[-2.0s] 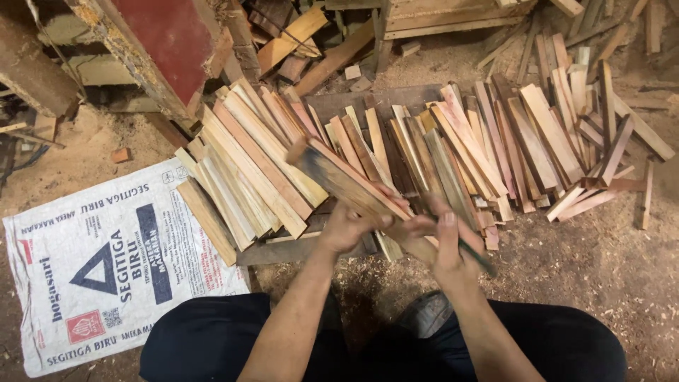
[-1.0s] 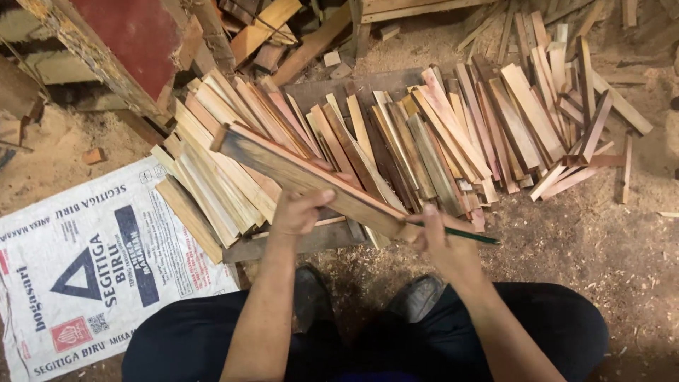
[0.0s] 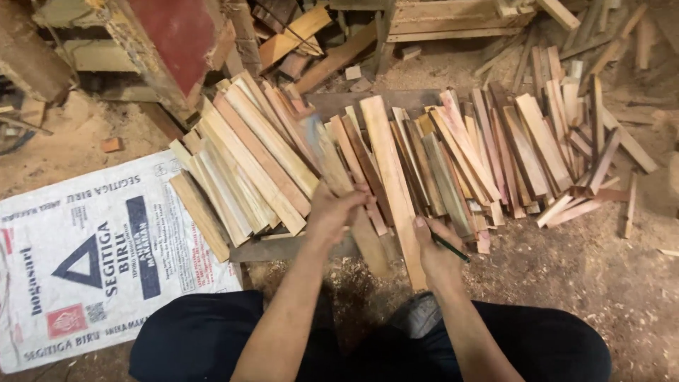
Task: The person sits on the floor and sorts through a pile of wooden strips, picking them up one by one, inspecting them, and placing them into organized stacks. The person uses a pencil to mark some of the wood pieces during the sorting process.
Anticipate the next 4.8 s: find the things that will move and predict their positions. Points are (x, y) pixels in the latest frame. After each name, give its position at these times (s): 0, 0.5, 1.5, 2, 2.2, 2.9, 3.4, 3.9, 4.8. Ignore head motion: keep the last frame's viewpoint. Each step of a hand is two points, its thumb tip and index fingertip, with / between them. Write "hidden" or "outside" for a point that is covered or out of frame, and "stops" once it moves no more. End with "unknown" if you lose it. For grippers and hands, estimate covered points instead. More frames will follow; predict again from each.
dark-stained wooden template with end block: (345, 194) (273, 187) (249, 185) (402, 177) (400, 182) (394, 184) (409, 181) (453, 159) (413, 167)
dark green pencil: (446, 244) (405, 229) (321, 216) (421, 232) (414, 232) hidden hidden hidden hidden
pale pinkish wooden strip: (394, 191) (361, 182) (266, 155) (267, 148) stops
orange-brown wooden strip: (352, 164) (352, 164) (352, 164) (352, 164) (358, 162) (357, 174) (386, 177) (353, 220) (407, 224)
left hand: (370, 199)/(356, 180) (259, 169)/(266, 166) (238, 172)/(236, 165) (376, 218)/(368, 219) (386, 219)/(366, 219) (385, 231)/(382, 221) (393, 203)/(402, 186) (373, 188)/(371, 163) (399, 244)/(395, 246)
right hand: (416, 217)/(415, 217) (377, 209)/(380, 205) (290, 208)/(296, 191) (398, 225)/(418, 212) (394, 229)/(408, 216) (382, 233)/(401, 222) (403, 241)/(410, 222) (430, 221)/(450, 200) (403, 228)/(413, 211)

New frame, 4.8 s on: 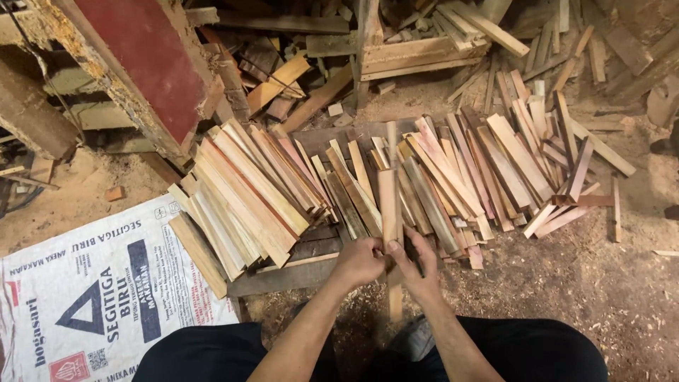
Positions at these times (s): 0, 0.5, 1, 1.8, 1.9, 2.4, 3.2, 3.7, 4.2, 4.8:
dark-stained wooden template with end block: (395, 186) (363, 206) (354, 214) (352, 216) (351, 215) (362, 219) (305, 198) (325, 206) (251, 214) (220, 230)
dark green pencil: hidden (410, 263) (407, 269) (402, 269) (402, 269) (413, 216) (460, 261) (423, 268) (314, 259) (270, 214)
orange-brown wooden strip: (390, 239) (369, 204) (362, 208) (361, 210) (360, 209) (346, 204) (320, 194) (334, 196) (244, 203) (226, 190)
left hand: (389, 260)/(386, 263) (390, 252)/(392, 234) (391, 245)/(393, 225) (391, 244)/(390, 223) (390, 242)/(389, 222) (405, 267)/(408, 259) (329, 209)/(328, 189) (354, 221)/(351, 190) (243, 205)/(248, 204) (206, 221)/(208, 226)
right hand: (389, 243)/(399, 228) (397, 256)/(409, 234) (392, 265)/(403, 239) (387, 257)/(397, 242) (388, 258)/(398, 242) (392, 190)/(367, 193) (431, 242)/(415, 251) (394, 247)/(391, 236) (292, 240)/(288, 235) (254, 223)/(262, 187)

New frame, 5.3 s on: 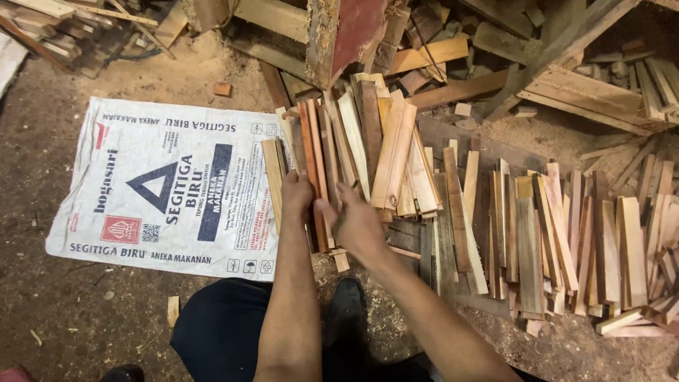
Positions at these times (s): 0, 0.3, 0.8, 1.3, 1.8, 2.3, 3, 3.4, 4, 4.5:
dark-stained wooden template with end block: (297, 172) (296, 171) (306, 174) (309, 176) (300, 172) (312, 161) (445, 155) (416, 150) (420, 158) (519, 218)
dark green pencil: (394, 182) (399, 174) (350, 188) (370, 175) (336, 189) (357, 196) (451, 223) (427, 194) (428, 200) (518, 272)
long yellow wooden strip: hidden hidden hidden hidden hidden hidden (407, 140) (407, 140) (412, 145) (441, 165)
reddish-orange wooden strip: (313, 175) (313, 175) (280, 198) (268, 212) stops
wide light-tan wooden strip: (395, 156) (395, 154) (418, 160) stops
left hand: (304, 172)/(301, 171) (298, 171)/(298, 173) (300, 169)/(301, 173) (304, 169)/(303, 170) (293, 177)/(291, 182) (315, 165)/(315, 174) (414, 180)/(395, 163) (384, 186)/(369, 170) (384, 189)/(371, 174) (481, 243)/(470, 241)
right hand: (315, 206)/(335, 187) (370, 172)/(402, 152) (331, 195)/(348, 170) (349, 177)/(370, 154) (318, 189)/(332, 166) (342, 184)/(355, 174) (430, 214)/(453, 200) (411, 194)/(432, 177) (412, 196)/(433, 182) (495, 257)/(521, 251)

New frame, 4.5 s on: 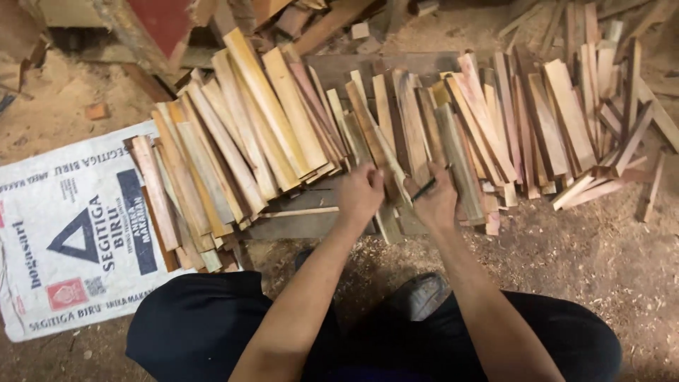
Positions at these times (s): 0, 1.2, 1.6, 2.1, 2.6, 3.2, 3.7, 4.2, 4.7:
dark-stained wooden template with end block: (412, 133) (402, 164) (390, 163) (403, 141) (398, 132) (417, 125) (440, 132) (392, 128) (426, 141)
dark green pencil: (429, 186) (415, 223) (407, 221) (433, 207) (422, 213) (427, 210) (446, 220) (422, 211) (414, 221)
pale greenish-white wooden strip: (384, 143) (389, 157) (372, 151) (361, 167) (357, 178) (368, 170) (375, 186) (379, 207) (374, 181)
left hand: (383, 173)/(375, 175) (397, 178)/(395, 171) (376, 174)/(379, 157) (345, 153)/(342, 155) (355, 154)/(349, 147) (390, 194)/(396, 180) (375, 187)/(374, 180) (381, 201)/(386, 211) (384, 201)/(388, 191)
right hand: (402, 181)/(427, 164) (393, 219)/(407, 198) (386, 220)/(398, 199) (411, 201)/(411, 197) (394, 207)/(413, 188) (402, 200)/(430, 182) (422, 208)/(448, 187) (394, 205)/(417, 180) (395, 208)/(420, 195)

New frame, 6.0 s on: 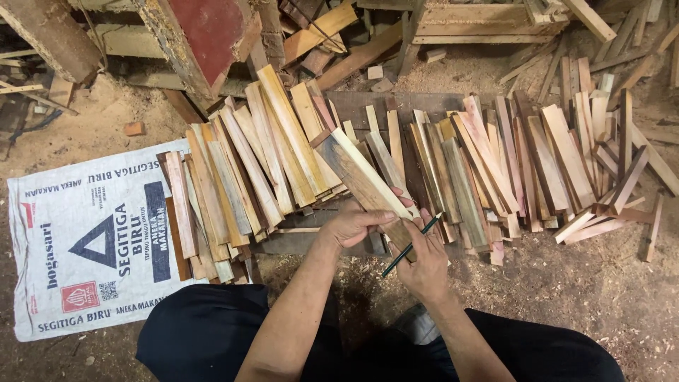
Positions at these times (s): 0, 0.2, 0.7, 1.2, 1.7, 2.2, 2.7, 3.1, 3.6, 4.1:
dark-stained wooden template with end block: (366, 191) (365, 190) (357, 186) (364, 192) (354, 184) (323, 175) (316, 173) (333, 179) (355, 183) (360, 177)
dark green pencil: (411, 245) (410, 246) (420, 243) (475, 230) (441, 214) (449, 217) (475, 236) (485, 229) (415, 239) (418, 244)
pale greenish-white wooden strip: (373, 175) (373, 175) (365, 171) (379, 180) (365, 166) (331, 158) (332, 162) (350, 170) (361, 166) (373, 177)
left hand: (392, 219)/(398, 193) (393, 218)/(399, 192) (380, 203)/(384, 178) (393, 212)/(398, 183) (402, 216)/(399, 188) (362, 188)/(361, 152) (340, 180)/(339, 150) (360, 189)/(363, 161) (391, 204)/(391, 179) (391, 197)/(389, 180)
right hand: (393, 245)/(406, 228) (393, 244)/(405, 227) (395, 238)/(413, 219) (476, 212)/(448, 189) (411, 193)/(395, 201) (415, 201)/(400, 209) (447, 219)/(430, 226) (471, 201)/(447, 200) (397, 230)/(408, 213) (399, 228)/(411, 214)

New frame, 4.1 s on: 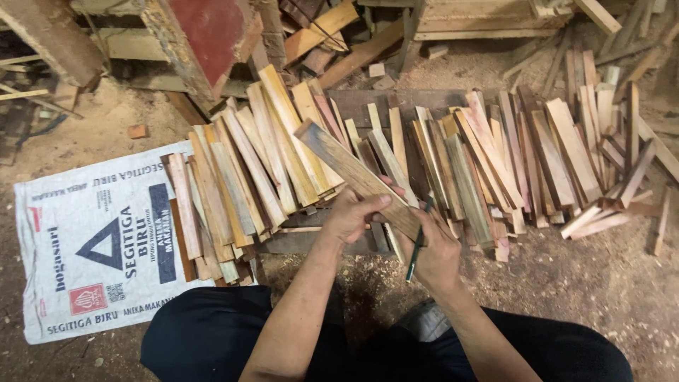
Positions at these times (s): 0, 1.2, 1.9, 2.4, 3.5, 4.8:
dark-stained wooden template with end block: (359, 178) (328, 186) (247, 189) (388, 150) (459, 161) (450, 135)
dark green pencil: (418, 244) (403, 228) (288, 193) (407, 216) (454, 240) (459, 227)
pale greenish-white wooden strip: (371, 178) (363, 197) (261, 166) stops
gray-green wooden strip: (390, 164) (390, 164) (390, 164) (390, 164) (390, 164) (375, 189)
left hand: (389, 198)/(387, 181) (344, 196)/(335, 187) (247, 180)/(246, 179) (367, 184)/(372, 181) (385, 215)/(387, 201) (382, 202)/(375, 176)
right hand: (399, 229)/(411, 214) (373, 214)/(373, 211) (283, 191)/(284, 181) (388, 213)/(405, 196) (437, 231)/(455, 208) (434, 216)/(462, 196)

